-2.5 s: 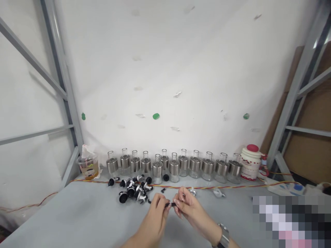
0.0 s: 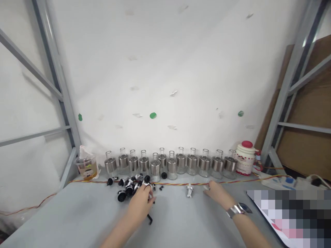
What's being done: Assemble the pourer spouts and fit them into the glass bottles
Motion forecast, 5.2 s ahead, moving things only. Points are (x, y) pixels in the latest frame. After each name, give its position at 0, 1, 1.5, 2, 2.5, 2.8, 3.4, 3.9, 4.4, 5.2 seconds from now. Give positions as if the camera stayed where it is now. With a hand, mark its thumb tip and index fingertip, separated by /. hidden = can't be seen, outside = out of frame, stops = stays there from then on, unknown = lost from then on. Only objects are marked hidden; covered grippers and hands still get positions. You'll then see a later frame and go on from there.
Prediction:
silver spout top: (212, 187) (194, 174) (171, 190) (164, 189) (169, 200) (170, 201) (169, 201) (169, 203) (167, 196) (167, 200)
black round stopper: (164, 176) (171, 179) (165, 190) (159, 186) (170, 194) (169, 194) (167, 193) (168, 197) (166, 198) (163, 200)
left hand: (152, 196)/(153, 196) (170, 177)/(171, 178) (165, 187)/(163, 184) (164, 191)/(164, 184) (165, 200)/(170, 187) (168, 205)/(169, 187) (167, 202)/(167, 186) (165, 204)/(171, 192) (165, 197)/(168, 186) (161, 191)/(164, 204)
right hand: (207, 190)/(206, 190) (192, 173)/(188, 170) (174, 191)/(172, 187) (172, 202)/(167, 190) (171, 212)/(170, 198) (172, 210)/(169, 198) (171, 211)/(172, 204) (169, 212)/(174, 212) (168, 202)/(168, 209) (168, 199)/(171, 211)

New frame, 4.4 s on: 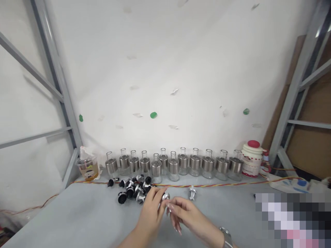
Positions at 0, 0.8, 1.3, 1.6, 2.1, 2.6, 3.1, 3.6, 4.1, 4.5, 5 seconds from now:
silver spout top: (167, 200) (167, 205) (167, 205) (172, 208) (151, 179) (147, 180) (166, 197) (166, 200) (137, 176) (149, 186) (165, 200)
black round stopper: (167, 202) (163, 204) (163, 205) (159, 200) (153, 193) (148, 187) (162, 199) (160, 202) (139, 184) hidden hidden
black plastic lever: (151, 222) (151, 222) (151, 222) (151, 222) (151, 222) (151, 222) (151, 222) (151, 222) (151, 222) (162, 212) (172, 200)
tiny black cap: hidden hidden (162, 190) (162, 190) (162, 190) (167, 187) (171, 194) hidden hidden hidden hidden
left hand: (165, 201)/(169, 188) (162, 194)/(165, 207) (160, 195)/(165, 207) (166, 198)/(168, 205) (150, 179)/(151, 172) (150, 178)/(150, 181) (169, 198)/(169, 200) (168, 204)/(171, 201) (141, 173)/(141, 177) (147, 176)/(143, 186) (169, 204)/(168, 198)
right hand: (168, 206)/(168, 213) (168, 202)/(172, 215) (171, 205)/(170, 214) (171, 205)/(176, 216) (167, 190)/(165, 190) (167, 188)/(166, 190) (172, 187)/(174, 184) (171, 192)/(173, 186) (158, 203)/(161, 204) (165, 213)/(163, 214) (175, 194)/(179, 195)

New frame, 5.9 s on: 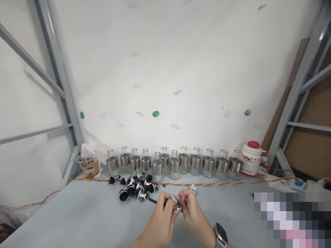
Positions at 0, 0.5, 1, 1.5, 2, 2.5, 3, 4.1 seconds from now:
silver spout top: (176, 206) (171, 205) (171, 204) (170, 202) (171, 209) (169, 201) stops
black plastic lever: (178, 205) (175, 203) (173, 201) stops
left hand: (175, 211)/(179, 210) (175, 204)/(178, 210) (167, 199)/(170, 204) (167, 199)/(170, 203) (169, 202)/(170, 204) (170, 201)/(169, 201) (173, 205)/(173, 204) (168, 199)/(170, 207)
right hand: (182, 197)/(181, 202) (174, 202)/(171, 191) (174, 189)/(174, 211) (171, 195)/(171, 206) (173, 195)/(174, 204) (175, 192)/(177, 199) (175, 194)/(177, 202) (174, 198)/(174, 204)

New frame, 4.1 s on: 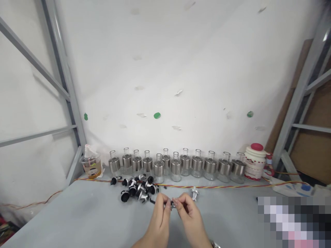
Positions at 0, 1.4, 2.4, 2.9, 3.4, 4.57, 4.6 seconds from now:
left hand: (169, 200)/(171, 209) (170, 201)/(173, 210) (170, 200)/(171, 208) (170, 207)/(173, 210) (168, 206)/(172, 210) (165, 196)/(167, 203) (165, 195)/(166, 201)
right hand: (175, 199)/(176, 206) (177, 199)/(178, 209) (176, 200)/(177, 208) (181, 204)/(179, 211) (182, 204)/(180, 212) (174, 209)/(170, 199) (174, 210)/(169, 196)

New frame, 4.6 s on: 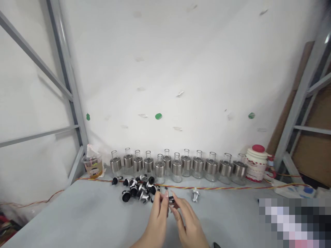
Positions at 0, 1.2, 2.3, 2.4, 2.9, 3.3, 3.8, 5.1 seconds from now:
silver spout top: (171, 203) (186, 190) stops
silver spout top: (195, 195) (197, 188) (174, 195) (173, 197) (174, 198) (171, 199) (171, 200) (151, 183)
black round stopper: (152, 180) (151, 180) (168, 190) (168, 192) (170, 191) (168, 191) (167, 191) hidden
left hand: (166, 195)/(168, 201) (150, 183)/(152, 180) (174, 192)/(173, 186) (173, 194)/(173, 187) (174, 199)/(175, 191) (166, 197)/(170, 189) (168, 200)/(168, 188) (151, 175)/(153, 185)
right hand: (175, 211)/(171, 197) (197, 189)/(194, 187) (180, 202)/(178, 196) (178, 203)/(176, 197) (179, 208)/(175, 202) (175, 208)/(176, 193) (175, 208)/(171, 191) (171, 202)/(166, 201)

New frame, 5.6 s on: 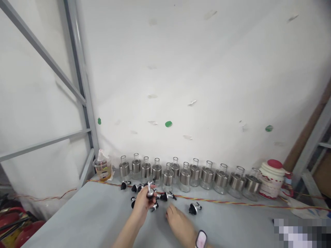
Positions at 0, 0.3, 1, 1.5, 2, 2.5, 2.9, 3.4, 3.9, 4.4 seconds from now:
silver spout top: (151, 191) (154, 191) (175, 214) (178, 215) (178, 219) (180, 217) (178, 222) (163, 198) (164, 202) (175, 214)
black round stopper: (150, 197) (153, 198) (171, 219) hidden hidden hidden (176, 233) (160, 208) (162, 211) (174, 224)
black plastic lever: (168, 214) (177, 217) (183, 210) (179, 214) (181, 217) (181, 215) (180, 213) (164, 191) (164, 193) (176, 203)
left hand: (151, 184)/(155, 187) (161, 190)/(159, 191) (180, 216)/(179, 216) (180, 216)/(182, 219) (183, 219)/(183, 222) (181, 216)/(181, 225) (178, 211)/(181, 218) (162, 192)/(162, 194) (164, 194)/(165, 197) (174, 204)/(177, 209)
right hand: (170, 216)/(165, 215) (182, 219)/(177, 218) (183, 206)/(186, 209) (184, 208)/(184, 212) (186, 212)/(185, 214) (184, 211)/(185, 215) (184, 210)/(185, 214) (180, 202)/(176, 197) (178, 199)/(177, 200) (181, 202)/(180, 207)

